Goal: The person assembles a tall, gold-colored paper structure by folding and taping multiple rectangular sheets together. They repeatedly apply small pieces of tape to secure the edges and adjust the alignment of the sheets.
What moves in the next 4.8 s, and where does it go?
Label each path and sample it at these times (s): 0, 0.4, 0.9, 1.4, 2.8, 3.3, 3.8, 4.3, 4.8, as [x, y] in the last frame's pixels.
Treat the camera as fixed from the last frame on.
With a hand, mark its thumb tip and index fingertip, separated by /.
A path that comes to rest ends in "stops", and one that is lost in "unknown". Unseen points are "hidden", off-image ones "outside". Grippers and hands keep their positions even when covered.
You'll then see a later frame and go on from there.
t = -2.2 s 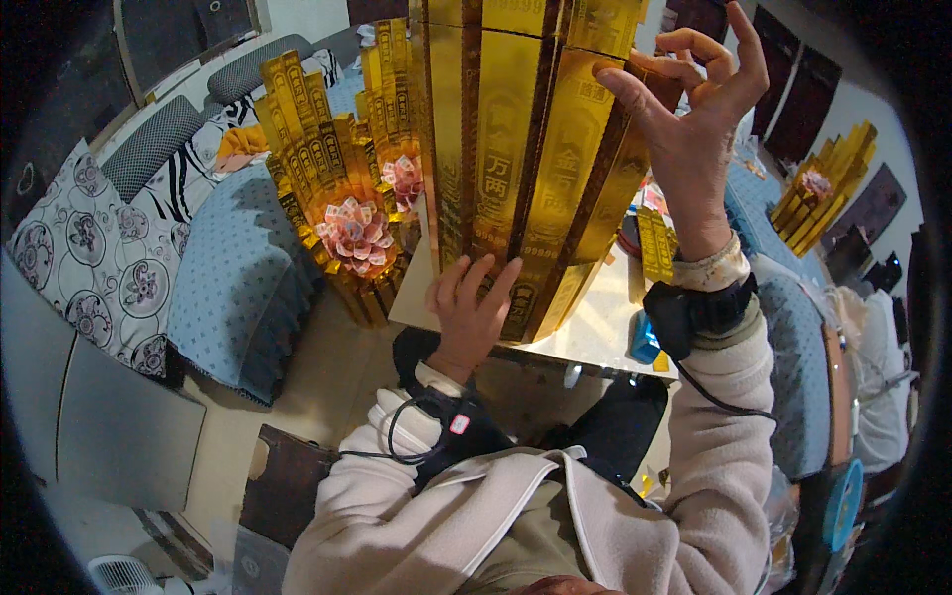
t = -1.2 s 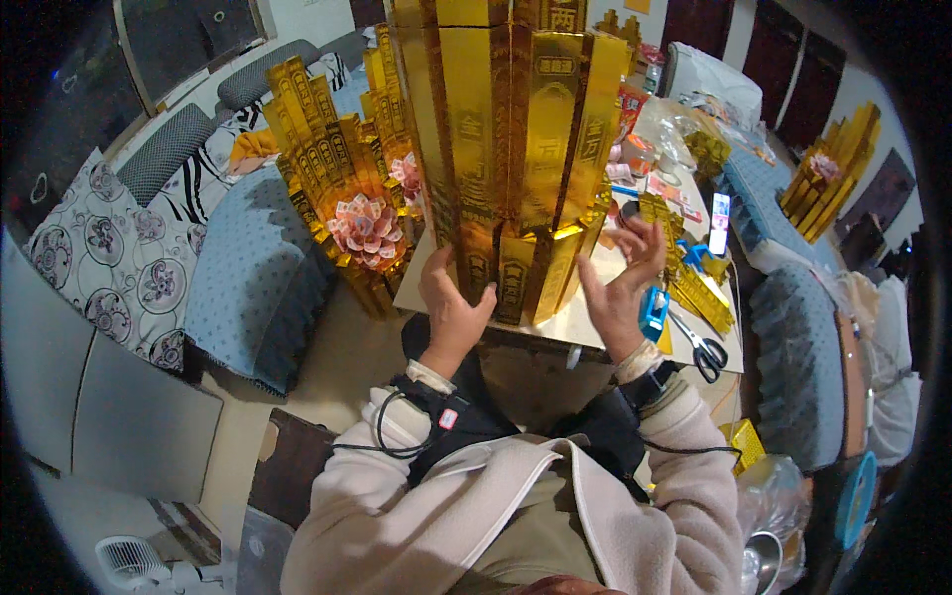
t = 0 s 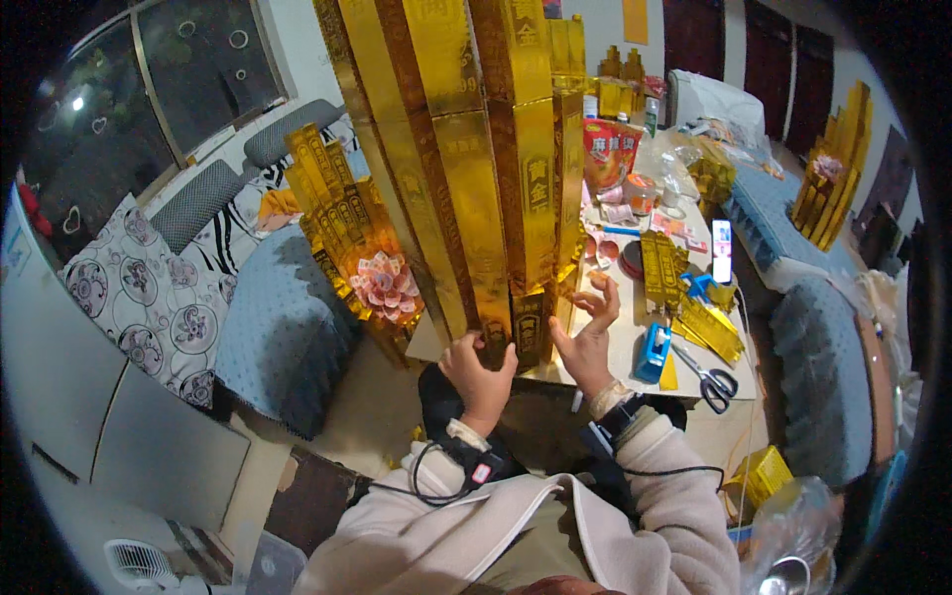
tall gold paper-bar structure: [473, 156] [472, 167] [485, 167] [498, 156] [493, 156] [473, 161] [482, 170] [479, 167] [475, 161]
left hand: [507, 346]/[476, 333] [425, 196]/[412, 157] outside outside [533, 47]/outside [514, 292]/[516, 242] [511, 297]/[486, 242] [505, 303]/[513, 278] [516, 302]/[514, 293]
right hand: [553, 319]/[609, 278] [556, 297]/[618, 257] [519, 300]/[589, 252] [513, 300]/[575, 257] [516, 306]/[561, 270] [513, 307]/[560, 273] [520, 305]/[564, 277] [519, 305]/[569, 277] [521, 309]/[572, 276]

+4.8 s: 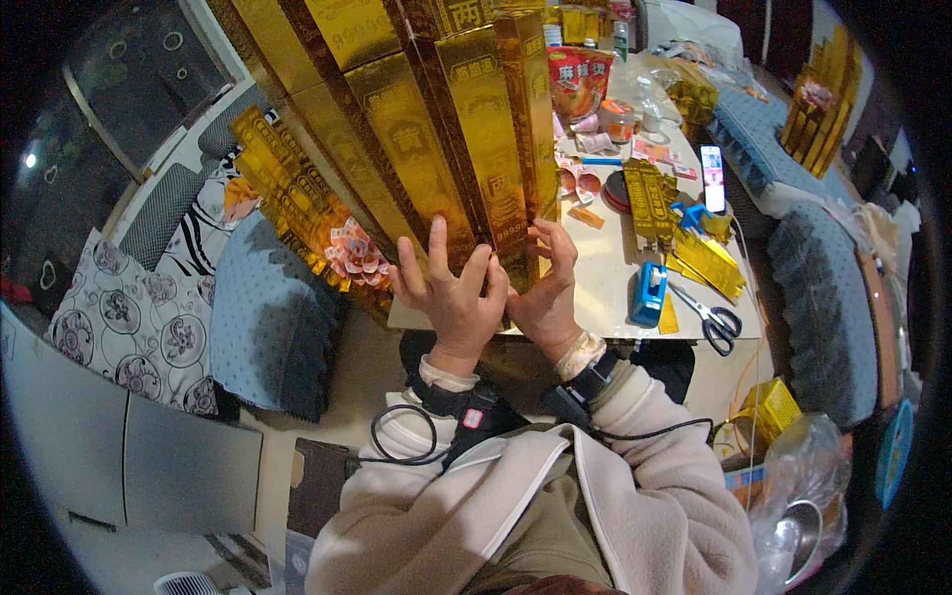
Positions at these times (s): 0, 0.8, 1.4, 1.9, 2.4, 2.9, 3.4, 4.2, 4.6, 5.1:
right hand: [498, 266]/[548, 227] [514, 259]/[560, 218] [516, 252]/[564, 212] [518, 253]/[570, 211] [563, 90]/[651, 27] outside outside [555, 225]/[608, 185] [533, 241]/[585, 197] [527, 243]/[581, 196]

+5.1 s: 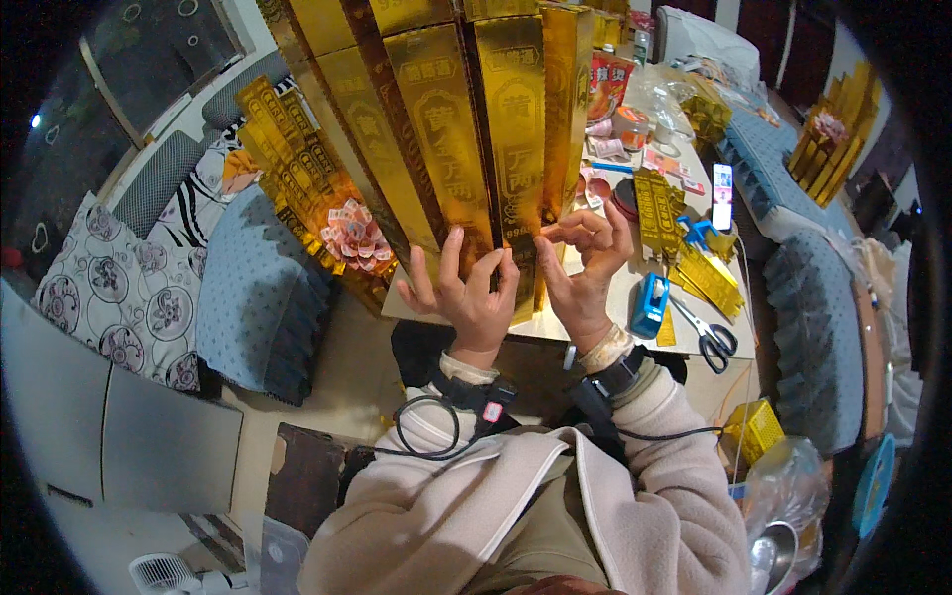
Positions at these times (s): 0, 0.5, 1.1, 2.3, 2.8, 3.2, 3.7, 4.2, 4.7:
tall gold paper-bar structure: [449, 101] [449, 103] [441, 98] [441, 104] [442, 91] [446, 106] [449, 102] [446, 94] [433, 89]
left hand: [503, 251]/[498, 256] [501, 256]/[500, 258] [499, 257]/[498, 258] [501, 246]/[495, 255] [499, 254]/[494, 254] [477, 275]/[444, 258] [494, 260]/[443, 246] [491, 258]/[449, 240] [485, 259]/[486, 237]
right hand: [539, 242]/[602, 201] [539, 244]/[601, 203] [558, 253]/[604, 216] [546, 251]/[589, 214] [537, 250]/[589, 211] [512, 270]/[581, 234] [507, 268]/[573, 235] [507, 266]/[569, 237] [507, 267]/[564, 235]

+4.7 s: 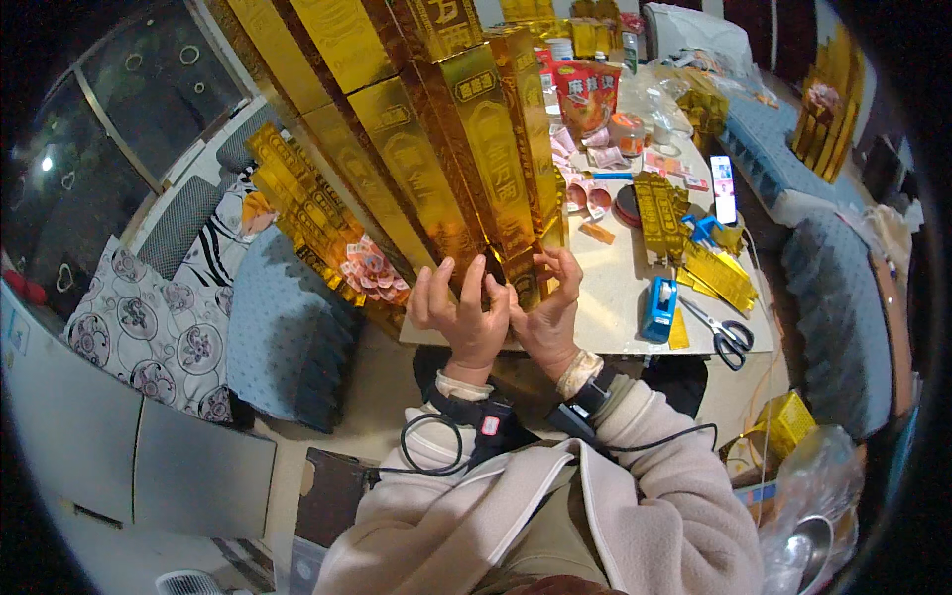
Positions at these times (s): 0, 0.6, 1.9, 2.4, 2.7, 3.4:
tall gold paper-bar structure: [416, 126] [408, 121] [439, 133] stops
right hand: [508, 287]/[555, 251] [498, 283]/[553, 248] [501, 269]/[550, 233] [501, 268]/[558, 229] [500, 267]/[558, 232] [517, 259]/[572, 224]

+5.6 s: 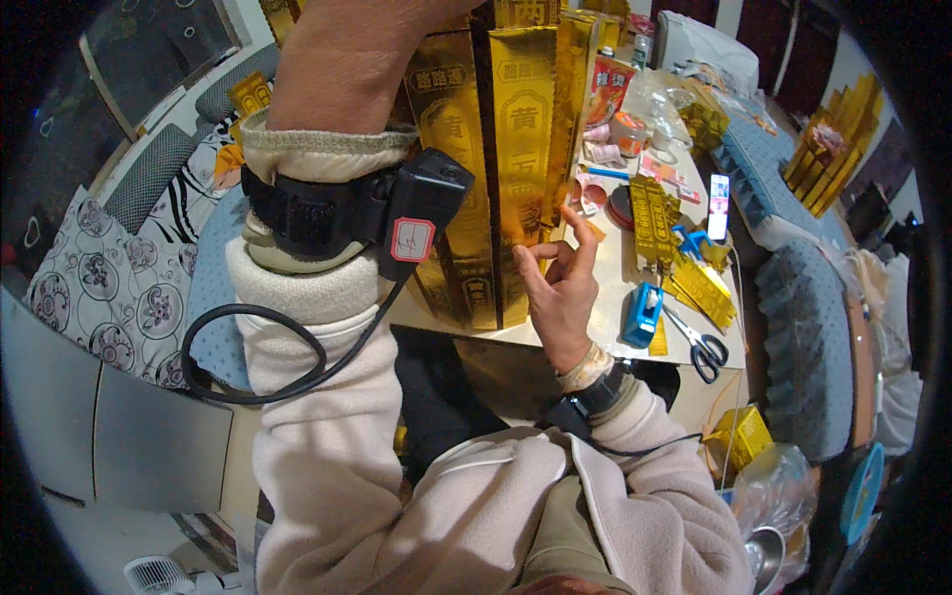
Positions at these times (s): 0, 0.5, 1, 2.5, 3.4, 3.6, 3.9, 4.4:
tall gold paper-bar structure: [469, 112] [472, 110] [471, 108] [466, 104] [436, 96] [427, 92] [429, 91] [431, 99]
right hand: [522, 250]/[566, 208] [522, 250]/[578, 196] [521, 249]/[585, 194] [567, 252]/[570, 222] [568, 243]/[572, 234] [536, 265]/[565, 235] [531, 270]/[559, 240] [528, 282]/[552, 249]

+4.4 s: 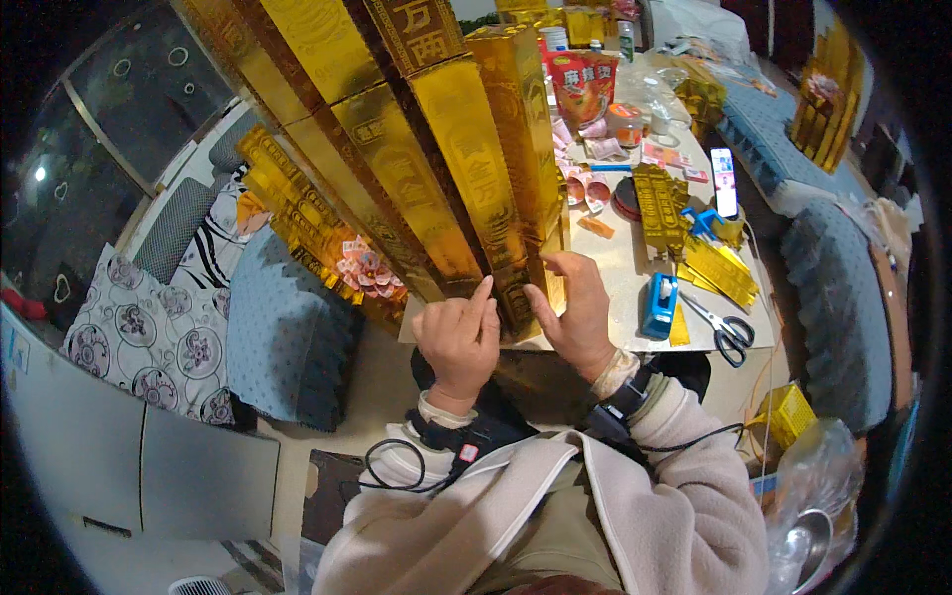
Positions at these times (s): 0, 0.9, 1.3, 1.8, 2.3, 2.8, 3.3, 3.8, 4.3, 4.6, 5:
tall gold paper-bar structure: [405, 134] [400, 124] [394, 130] [421, 148] [421, 148] [421, 148] [421, 148] [386, 112] [312, 133] stops
small piece of clear tape: hidden hidden hidden [675, 298] [646, 357] [630, 340] [515, 166] [456, 103] [509, 178] [492, 186] [506, 174]
left hand: [489, 306]/[490, 281] [516, 318]/[484, 275] [505, 318]/[479, 275] [549, 357]/[563, 347] [577, 382]/[588, 376] [571, 373]/[585, 366] [299, 5]/outside unknown
right hand: [532, 289]/[549, 254] [526, 266]/[529, 254] [519, 269]/[522, 255] [679, 301]/[672, 302] [647, 352]/[643, 366] [629, 331]/[633, 342] [522, 174]/[522, 174] [463, 102]/[460, 98] [515, 187]/[514, 166] [507, 194]/[506, 173] [503, 176]/[510, 144]

